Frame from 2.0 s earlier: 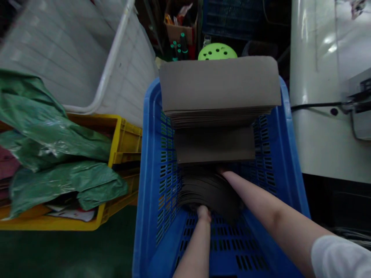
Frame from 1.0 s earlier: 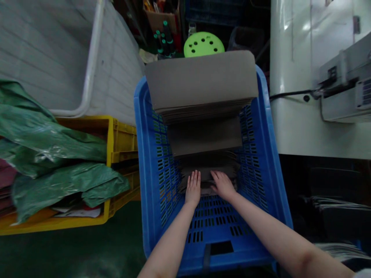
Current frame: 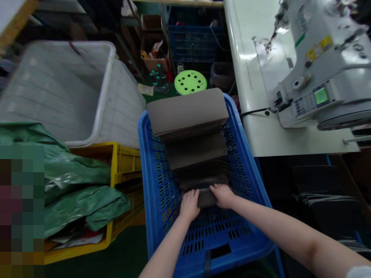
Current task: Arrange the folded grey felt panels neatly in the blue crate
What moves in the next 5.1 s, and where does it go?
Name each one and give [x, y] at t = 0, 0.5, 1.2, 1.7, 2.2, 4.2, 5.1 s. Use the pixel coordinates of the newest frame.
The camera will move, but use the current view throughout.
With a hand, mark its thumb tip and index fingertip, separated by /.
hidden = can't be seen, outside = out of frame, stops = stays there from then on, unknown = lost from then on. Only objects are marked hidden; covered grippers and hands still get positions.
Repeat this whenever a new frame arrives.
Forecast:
stack of grey felt panels: [206, 197] [193, 220] [197, 159] [193, 153] [197, 151] stops
stack of grey felt panels: hidden hidden hidden hidden hidden [204, 172] [204, 185]
left hand: [196, 206]/[199, 191] [145, 236]/[180, 222] [163, 160]/[167, 159] [172, 154]/[169, 150] [173, 147]/[169, 144] [195, 184]/[190, 170] [195, 190]/[194, 175]
right hand: [219, 201]/[211, 189] [239, 222]/[215, 202] [211, 164]/[203, 158] [212, 164]/[202, 157] [222, 168]/[218, 165] unknown

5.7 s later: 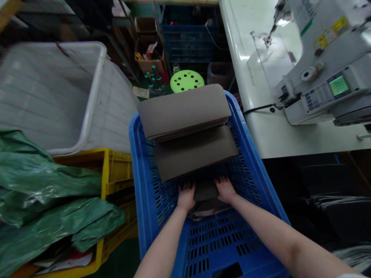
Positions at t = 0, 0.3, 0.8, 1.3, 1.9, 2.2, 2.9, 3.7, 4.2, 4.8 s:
stack of grey felt panels: [206, 192] [212, 236] [201, 170] [202, 168] [199, 165] [207, 163] [193, 165] [187, 148] stops
left hand: [192, 199]/[195, 182] [181, 258]/[191, 220] [173, 204]/[175, 190] [182, 204]/[184, 190] [191, 213]/[187, 194] [173, 183]/[159, 156] [189, 90]/[179, 93] [190, 97]/[193, 95] [191, 99]/[194, 97] [126, 142]/[131, 154]
right hand: [220, 194]/[215, 179] [246, 242]/[232, 208] [226, 185]/[218, 173] [236, 194]/[252, 178] [226, 182]/[213, 173] [225, 183]/[215, 173] [229, 187]/[224, 176] [216, 160]/[217, 169] unknown

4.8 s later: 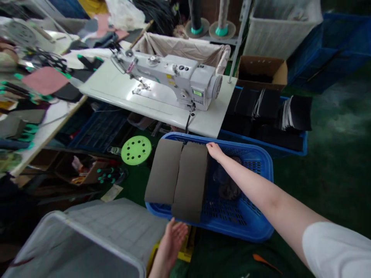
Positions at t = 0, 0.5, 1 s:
left hand: [171, 216]/[178, 217] [185, 215]/[188, 214] [184, 214]/[186, 210]
right hand: [207, 145]/[207, 146] [187, 150]/[193, 146] [186, 153]/[191, 148]

